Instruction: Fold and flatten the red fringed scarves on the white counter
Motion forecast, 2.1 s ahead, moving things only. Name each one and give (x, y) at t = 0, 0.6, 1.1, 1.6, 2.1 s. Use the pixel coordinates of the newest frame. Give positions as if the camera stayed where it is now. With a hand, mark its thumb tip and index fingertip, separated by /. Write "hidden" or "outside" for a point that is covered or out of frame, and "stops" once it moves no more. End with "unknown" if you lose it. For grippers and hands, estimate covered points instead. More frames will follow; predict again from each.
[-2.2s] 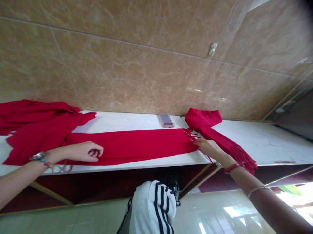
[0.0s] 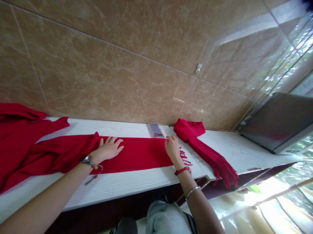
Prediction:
left hand: (124, 148)/(123, 141) (129, 149)/(131, 142) unknown
right hand: (167, 141)/(166, 139) (175, 137)/(174, 139) unknown

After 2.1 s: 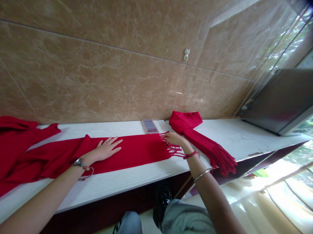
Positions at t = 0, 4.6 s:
right hand: (168, 138)/(163, 140) (152, 133)/(150, 133)

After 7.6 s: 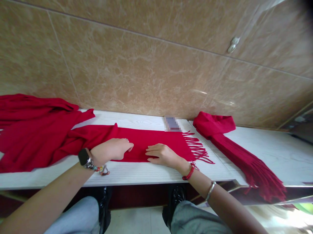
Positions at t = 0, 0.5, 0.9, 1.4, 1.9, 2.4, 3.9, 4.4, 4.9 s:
red fringed scarf: (125, 135) (123, 136) (124, 150) (123, 141) (124, 149) (123, 147) (127, 139) stops
left hand: (122, 151)/(129, 153) (123, 151)/(130, 153) (127, 145)/(130, 149) (122, 157)/(128, 160) (113, 153)/(127, 145) (102, 143)/(124, 137) (155, 148)/(158, 147) (159, 143)/(161, 137) (160, 144)/(162, 137)
right hand: (148, 160)/(145, 156) (149, 156)/(144, 151) (151, 154)/(144, 151) (156, 162)/(150, 162) (163, 157)/(156, 155) (168, 152)/(159, 146) (169, 168)/(161, 154) (175, 158)/(167, 150) unknown

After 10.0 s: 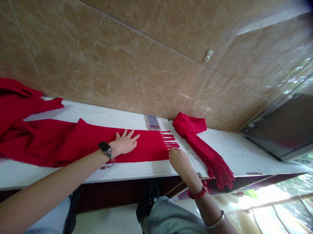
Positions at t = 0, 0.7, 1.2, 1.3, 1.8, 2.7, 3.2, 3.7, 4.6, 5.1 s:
red fringed scarf: (99, 138) (99, 138) (100, 138) (99, 138) (99, 138) (100, 139) (102, 141) (102, 144) (99, 151) (72, 150)
right hand: (171, 153)/(170, 155) (177, 151)/(171, 147) (176, 152)/(169, 144) (178, 151)/(173, 143) (178, 151)/(171, 142) (172, 146)/(164, 141) (169, 143)/(163, 138) (159, 135)/(157, 131) (140, 139)/(138, 134) (142, 141)/(140, 135)

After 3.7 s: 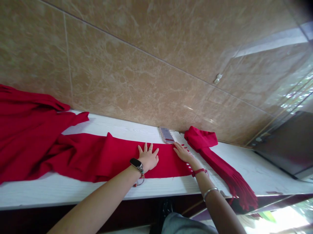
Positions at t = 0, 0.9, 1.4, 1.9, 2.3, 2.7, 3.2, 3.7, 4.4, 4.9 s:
red fringed scarf: (121, 156) (122, 163) (99, 162) (97, 164) (105, 163) (116, 161) (121, 160) (121, 159) (125, 159) (114, 162)
left hand: (158, 156)/(158, 149) (139, 154)/(138, 143) (74, 149)/(68, 138) (59, 160)/(65, 146) (76, 177)/(96, 170) (95, 175)/(102, 167) (103, 172)/(112, 168) (112, 154)/(112, 153) (112, 148)/(111, 146) (110, 175)/(112, 170)
right hand: (174, 148)/(172, 144) (159, 152)/(156, 146) (160, 154)/(157, 147) (163, 154)/(160, 147) (156, 160)/(151, 156) (159, 173)/(148, 170) (167, 167)/(158, 163) (173, 160)/(167, 159) (191, 150)/(187, 149) (191, 163)/(186, 165)

